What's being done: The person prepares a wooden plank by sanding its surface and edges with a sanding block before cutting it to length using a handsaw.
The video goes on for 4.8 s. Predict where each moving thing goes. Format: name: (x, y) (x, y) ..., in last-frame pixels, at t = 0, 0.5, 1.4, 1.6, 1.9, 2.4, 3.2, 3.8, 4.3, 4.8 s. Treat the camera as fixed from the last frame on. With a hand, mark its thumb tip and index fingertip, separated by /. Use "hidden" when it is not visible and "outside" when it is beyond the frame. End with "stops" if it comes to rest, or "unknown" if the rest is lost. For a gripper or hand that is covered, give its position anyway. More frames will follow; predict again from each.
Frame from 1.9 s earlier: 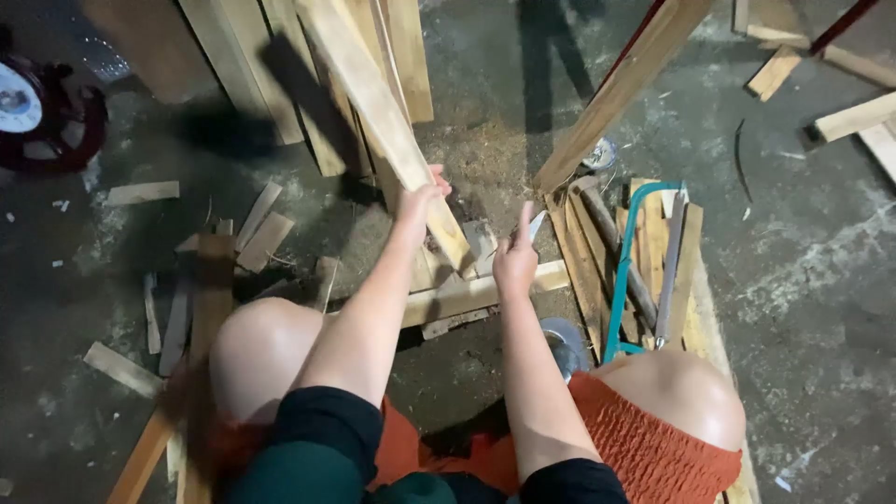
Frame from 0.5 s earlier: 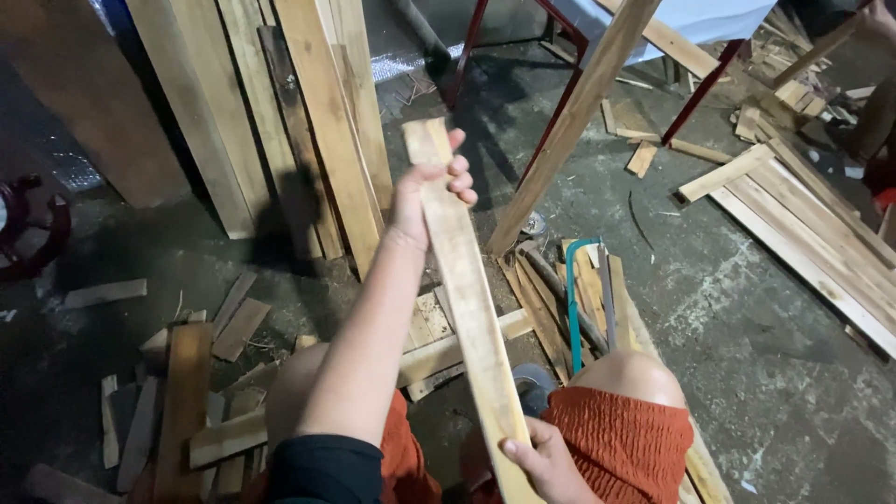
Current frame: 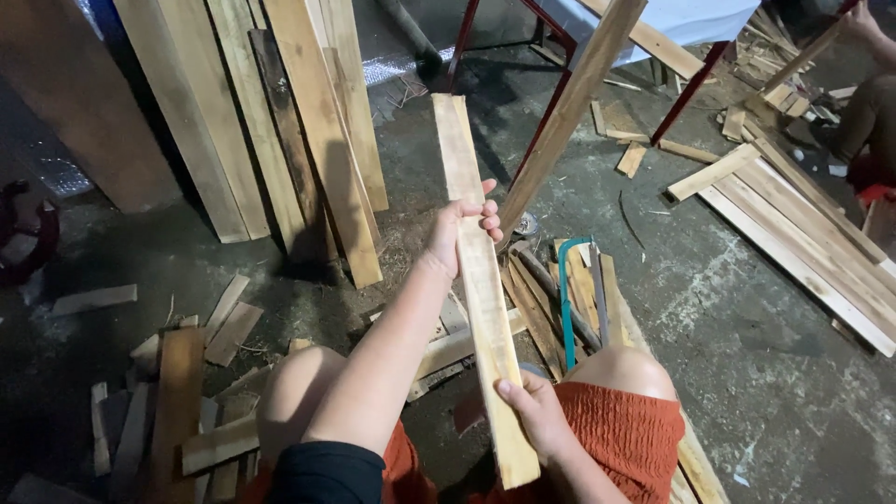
light wooden plank: (483, 287) (506, 249) (490, 218) (472, 237) (466, 257) (442, 262) (422, 188) (402, 233) (371, 254) (348, 251)
maroon sandpaper with white backing: (470, 410) (483, 356) (481, 370) (477, 391) (479, 409) (502, 380) (538, 335) (504, 262) (377, 212) (378, 244)
left hand: (477, 209)/(493, 182) (516, 237)/(535, 207) (499, 226)/(525, 174) (465, 207)/(492, 154) (450, 201)/(476, 149) (398, 162)/(422, 120) (446, 174)/(426, 164) (386, 161)/(385, 149) (366, 179)/(362, 173) (322, 186)/(319, 182)
right hand: (500, 387)/(496, 395) (517, 328)/(507, 334) (497, 343)/(510, 350) (503, 376)/(497, 366) (503, 394)/(496, 385) (503, 406)/(501, 399) (527, 352)/(526, 336) (477, 300)/(515, 237) (372, 274)/(358, 226) (383, 279)/(369, 253)

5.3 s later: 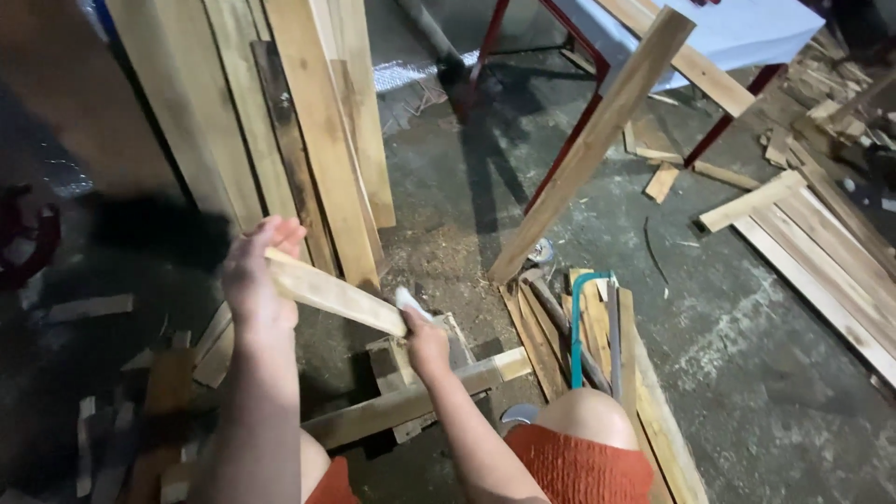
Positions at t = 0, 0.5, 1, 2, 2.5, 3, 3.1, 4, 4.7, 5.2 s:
light wooden plank: (340, 298) (334, 293) (377, 302) (352, 276) (348, 275) (348, 272) (346, 270) (354, 272) (365, 260) (339, 218)
maroon sandpaper with white backing: (410, 304) (405, 298) (316, 266) (443, 306) (401, 282) (380, 276) (405, 284) (443, 314) (407, 280) (468, 287)
left hand: (264, 225)/(269, 222) (252, 223)/(253, 219) (282, 216)/(290, 208) (274, 215)/(281, 197) (254, 216)/(262, 198) (253, 208)/(257, 202) (258, 212)/(254, 194) (280, 218)/(260, 203) (359, 235)/(343, 219) (360, 233)/(345, 226)
right hand: (412, 333)/(401, 312) (406, 333)/(402, 307) (328, 297)/(301, 274) (449, 325)/(439, 308) (405, 297)/(398, 289) (391, 308)/(374, 285) (415, 304)/(407, 289) (451, 343)/(441, 324) (415, 294)/(410, 281) (468, 296)/(478, 276)

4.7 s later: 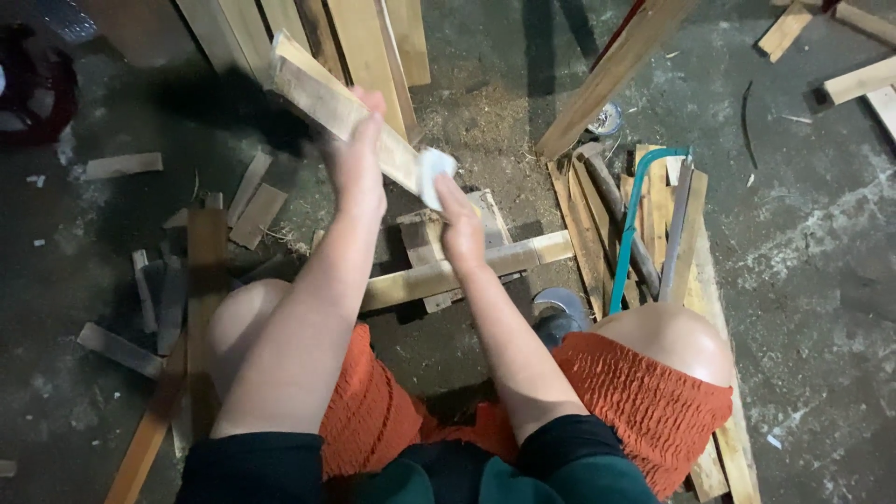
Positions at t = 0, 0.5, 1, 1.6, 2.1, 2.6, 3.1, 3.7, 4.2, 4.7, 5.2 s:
light wooden plank: (385, 147) (353, 92) (371, 113) (463, 101) (455, 104) (466, 104) (470, 94) (466, 107) (382, 112) (338, 142) (403, 149)
maroon sandpaper with white backing: (437, 175) (508, 187) (461, 159) (524, 148) (519, 150) (527, 149) (534, 140) (527, 144) (482, 157) (495, 179) (525, 181)
left hand: (376, 114)/(358, 92) (379, 112)/(362, 102) (335, 71)/(345, 83) (473, 194)/(452, 136) (457, 134)/(438, 153) (481, 175)/(455, 123) (467, 143)/(460, 116) (458, 139)/(450, 121) (356, 70)/(361, 44) (200, 55)/(227, 37) (311, 78)/(316, 61)
right hand: (446, 191)/(441, 176) (507, 197)/(522, 174) (462, 188)/(455, 176) (508, 176)/(506, 157) (497, 177)/(496, 160) (507, 177)/(504, 158) (510, 175)/(513, 147) (502, 181)/(503, 156) (463, 201)/(463, 194) (487, 208)/(489, 200) (517, 197)/(515, 199)

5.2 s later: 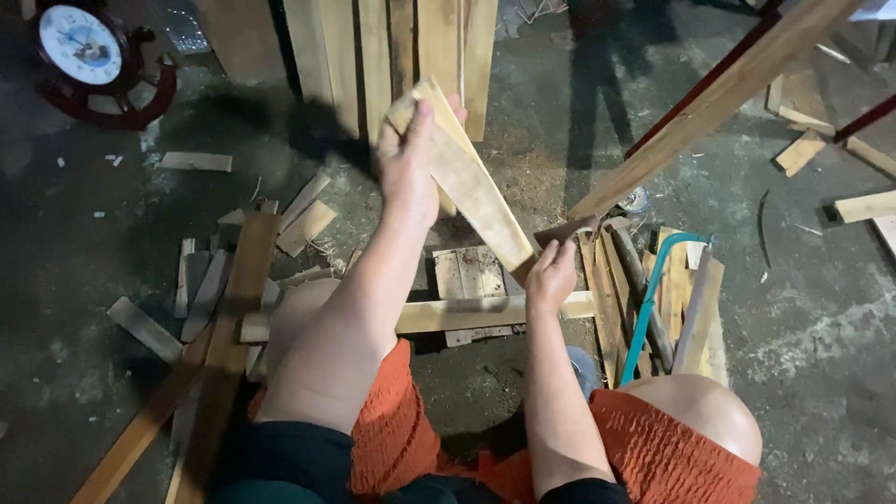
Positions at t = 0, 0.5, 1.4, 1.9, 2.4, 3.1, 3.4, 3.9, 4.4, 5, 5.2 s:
light wooden plank: (469, 182) (494, 176) (475, 183) (477, 194) (479, 187) (465, 174) (475, 177) (477, 171) (476, 197) (481, 199) (485, 192)
maroon sandpaper with white backing: (564, 231) (535, 161) (512, 208) (527, 238) (532, 208) (506, 203) (524, 220) (527, 202) (518, 237) (525, 245) (518, 223)
left hand: (424, 108)/(425, 95) (494, 134)/(505, 106) (463, 120)/(471, 93) (461, 125)/(458, 99) (465, 124)/(454, 136) (449, 118)/(436, 108) (453, 123)/(446, 99) (439, 119)/(441, 106) (428, 107)/(443, 106) (418, 121)/(460, 77) (453, 143)/(448, 75)
right hand: (555, 244)/(551, 245) (521, 200)/(520, 184) (485, 230)/(500, 193) (511, 252)/(521, 231) (500, 232)/(515, 192) (483, 227)/(494, 188) (502, 249)/(512, 213) (518, 236)/(519, 211) (509, 261)/(508, 256) (511, 265)/(512, 261) (511, 251)/(508, 240)

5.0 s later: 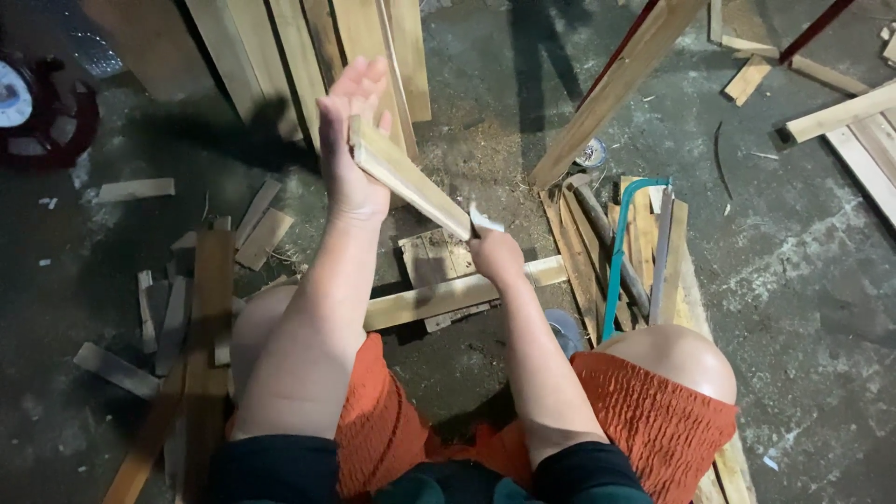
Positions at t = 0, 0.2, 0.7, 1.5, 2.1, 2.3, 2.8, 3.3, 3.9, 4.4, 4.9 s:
light wooden plank: (412, 183) (413, 176) (435, 184) (436, 173) (428, 160) (398, 126) (375, 119) (389, 124) (386, 121) stops
maroon sandpaper with white backing: (484, 221) (472, 200) (495, 232) (506, 260) (493, 237) (523, 208) (497, 162) (493, 166) (497, 159) (489, 162) (488, 150)
left hand: (322, 114)/(366, 60) (363, 131)/(352, 60) (420, 136)/(378, 64) (446, 163)/(423, 132) (462, 183)/(452, 153) (446, 142)/(433, 114) (423, 137)/(416, 104) (432, 134)/(424, 112) (432, 126)/(424, 110) stops
right hand: (473, 243)/(475, 239) (468, 229)/(465, 219) (494, 252)/(486, 247) (494, 278)/(503, 258) (501, 247)/(507, 246) (546, 206)/(560, 190) (498, 196)/(499, 168) (494, 179)/(501, 175) (510, 178)/(510, 171) (495, 170)/(500, 171) (509, 159)/(509, 157)

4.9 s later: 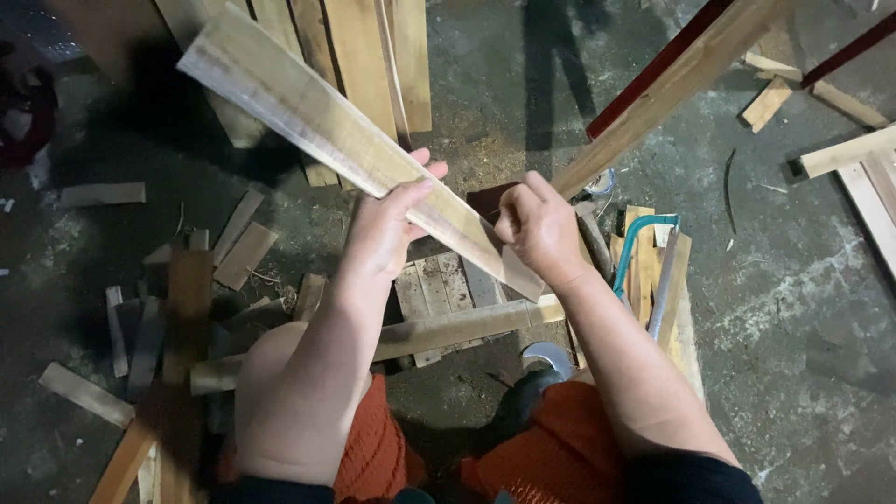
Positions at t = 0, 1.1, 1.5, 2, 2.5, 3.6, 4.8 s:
light wooden plank: (371, 161) (365, 158) (376, 157) (380, 165) (314, 150) (362, 179) (398, 230)
maroon sandpaper with white backing: (489, 200) (481, 199) (476, 205) (475, 205) (533, 175) (522, 277) (450, 194)
left hand: (429, 181)/(421, 153) (423, 179)/(416, 152) (429, 179)/(418, 151) (429, 183)/(418, 153) (342, 136)/(353, 122) (202, 119)/(259, 80) (315, 157)/(335, 105)
right hand: (511, 211)/(511, 211) (498, 209)/(498, 207) (488, 219)/(490, 220) (493, 218)/(496, 217) (535, 199)/(537, 192) (553, 252)/(547, 235) (449, 227)/(460, 189)

